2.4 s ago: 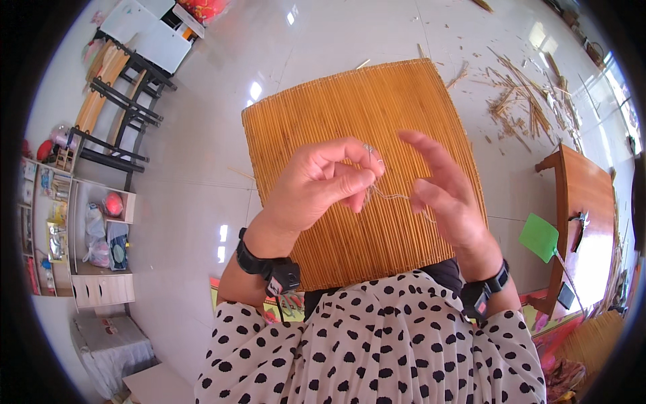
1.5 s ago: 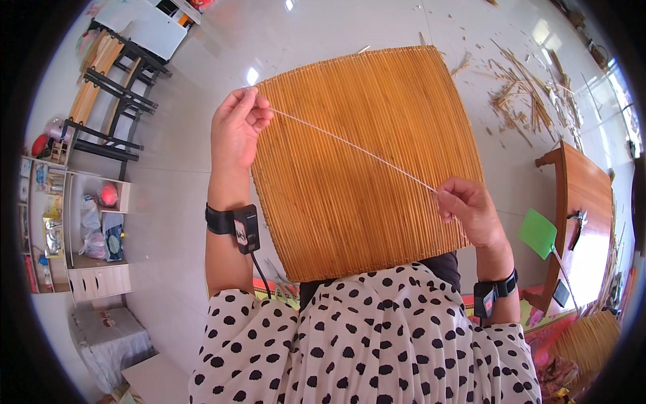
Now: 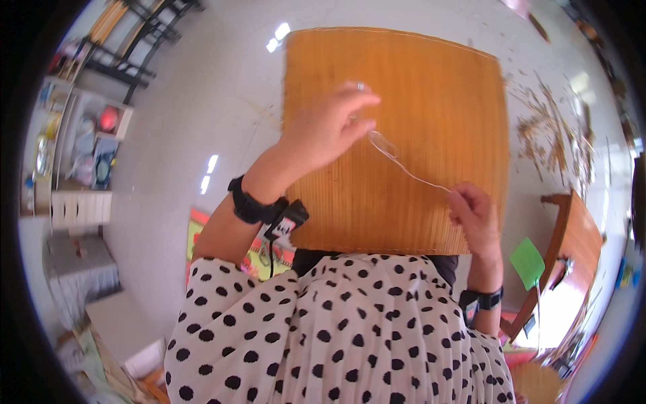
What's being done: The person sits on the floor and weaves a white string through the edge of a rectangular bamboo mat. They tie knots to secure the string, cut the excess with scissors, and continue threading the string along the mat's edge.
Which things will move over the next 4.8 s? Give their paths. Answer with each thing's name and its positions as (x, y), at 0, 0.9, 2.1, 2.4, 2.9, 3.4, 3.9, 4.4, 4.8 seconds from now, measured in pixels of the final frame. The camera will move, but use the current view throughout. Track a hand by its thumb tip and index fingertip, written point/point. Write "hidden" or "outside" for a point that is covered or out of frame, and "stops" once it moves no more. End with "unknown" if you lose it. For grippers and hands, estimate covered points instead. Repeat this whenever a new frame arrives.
white string: (396, 160) (405, 165) (382, 173) (379, 168) (382, 169) (388, 167) (388, 171) (390, 168) (394, 167)
green-handled scissors: hidden (272, 236) (330, 209) (368, 234) (385, 227) (386, 223) (380, 217) (379, 209) (377, 206)
left hand: (365, 117)/(368, 103) (282, 251)/(280, 250) (315, 262)/(344, 232) (346, 281)/(367, 260) (373, 269)/(383, 245) (375, 272)/(389, 252) (373, 268)/(389, 249) (371, 268)/(389, 250) (364, 265)/(389, 249)
right hand: (452, 193)/(450, 198) (472, 195)/(470, 201) (454, 198)/(448, 206) (458, 194)/(450, 201) (452, 191)/(445, 197) (461, 192)/(456, 200) (451, 185)/(446, 188) (444, 190)/(440, 161) (445, 195)/(434, 192)

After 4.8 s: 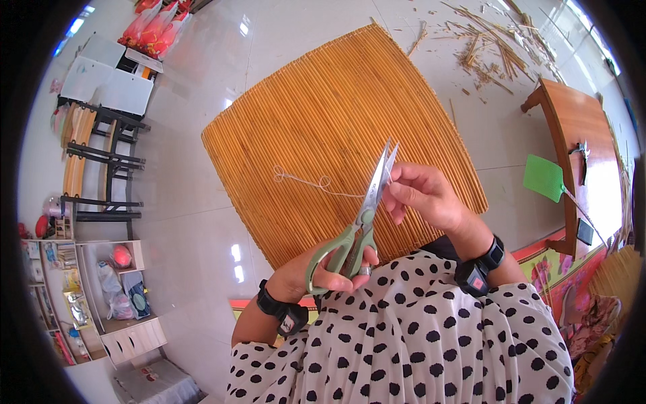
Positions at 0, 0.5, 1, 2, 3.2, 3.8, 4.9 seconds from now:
white string: (331, 192) (334, 190) (342, 190) (374, 187) (401, 166) (221, 170) (238, 200)
green-handled scissors: (360, 224) (358, 220) (191, 204) (307, 279) hidden (290, 296) (290, 296)
left hand: (349, 287)/(373, 260) (351, 284)/(377, 253) (188, 211)/(197, 174) (313, 292)/(308, 291) (391, 154)/(398, 154) (133, 191)/(138, 186) (168, 182)/(171, 181)
right hand: (391, 185)/(382, 189) (389, 183)/(381, 189) (405, 175)/(397, 180) (441, 140)/(432, 141) (417, 169)/(408, 172) (544, 188)/(550, 183) (476, 100)/(472, 104)

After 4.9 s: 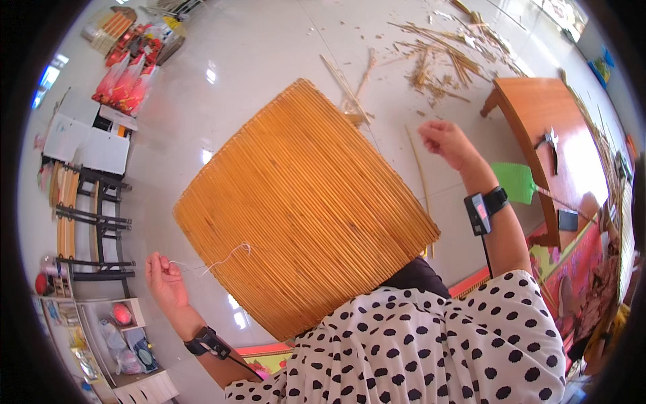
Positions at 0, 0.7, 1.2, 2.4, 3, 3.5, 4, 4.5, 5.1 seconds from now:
rectangular bamboo mat: (301, 210) (301, 210) (301, 210) (301, 210) (303, 211) (303, 222) (305, 221) (306, 159) (256, 166)
white string: (214, 265) (204, 266) (199, 265) hidden (224, 261) (217, 271) (217, 270) (198, 235) (158, 225)
left hand: (151, 256)/(154, 254) (141, 246)/(144, 247) (140, 244)/(143, 247) (155, 265)/(156, 263) (170, 278)/(174, 281) (156, 298)/(158, 296) (153, 284)/(157, 281) (160, 306)/(162, 305) (238, 245)/(235, 252)
right hand: (422, 128)/(419, 133) (488, 208)/(491, 201) (423, 230)/(412, 226) (469, 231)/(469, 228) (379, 126)/(367, 140) (391, 148)/(376, 158) (406, 196)/(392, 195) (401, 152)/(381, 155) (347, 150)/(328, 156)

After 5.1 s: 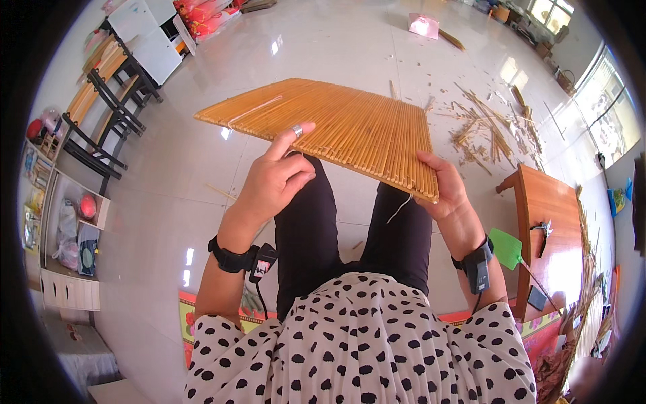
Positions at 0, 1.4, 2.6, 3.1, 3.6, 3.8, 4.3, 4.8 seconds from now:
rectangular bamboo mat: (341, 126) (376, 148) (371, 165) (367, 176) (330, 156) stops
white string: (247, 112) (322, 42) (235, 115) (277, 140) (344, 183) (334, 186) (323, 214) (329, 206)
left hand: (309, 170)/(304, 174) (355, 98)/(347, 101) unknown
right hand: (419, 150)/(399, 149) (437, 203)/(431, 191) (423, 226)/(425, 215) (400, 248)/(408, 220) (441, 265)/(431, 239) (377, 247)/(371, 202) (338, 211)/(334, 202) (333, 202)/(340, 199)

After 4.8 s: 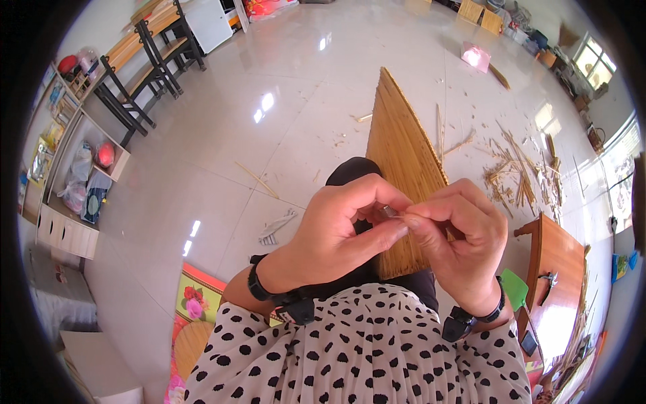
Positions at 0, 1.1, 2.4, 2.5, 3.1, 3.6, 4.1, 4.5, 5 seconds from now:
white string: (401, 216) (415, 226) (407, 208) (409, 208) (408, 222) (414, 209) (401, 199) (414, 194) (404, 189)
left hand: (396, 229)/(403, 210) (395, 240)/(420, 224) (399, 192)/(413, 185) (397, 192)/(416, 183) (400, 210)/(412, 201) (392, 211)/(394, 214) (385, 187)/(388, 187) (395, 186)/(403, 181) (392, 172)/(396, 169)
right hand: (407, 213)/(416, 211) (424, 200)/(423, 194) (414, 215)/(415, 212) (414, 217)/(416, 215) (418, 221)/(417, 221) (417, 221)/(421, 223) (414, 220)/(416, 209) (413, 218)/(418, 190) (423, 212)/(425, 198)

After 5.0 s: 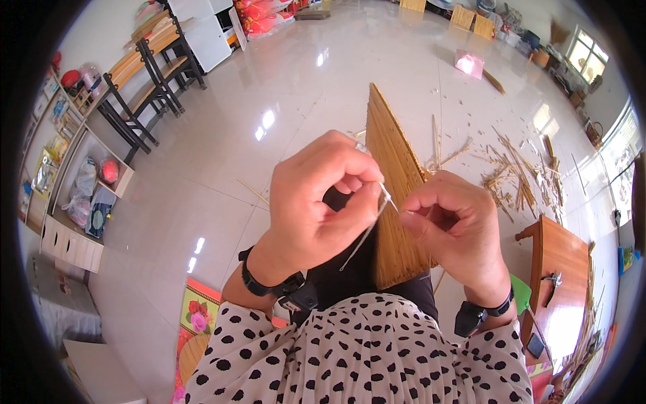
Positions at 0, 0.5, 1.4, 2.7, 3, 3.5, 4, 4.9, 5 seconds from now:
white string: (387, 199) (400, 197) (404, 196) (423, 193) (420, 192) (416, 195) (417, 195) (417, 191) (411, 191)
left hand: (374, 184)/(375, 180) (381, 186)/(388, 181) (381, 189)/(391, 183) (408, 196)/(408, 197) (407, 196)/(410, 196) (405, 192)/(406, 196) (407, 187)/(409, 192) (407, 185)/(407, 191) (402, 181)/(401, 188)
right hand: (409, 220)/(409, 207) (402, 215)/(404, 205) (411, 207)/(413, 187) (430, 203)/(433, 195) (424, 200)/(428, 197) (419, 203)/(422, 201) stops

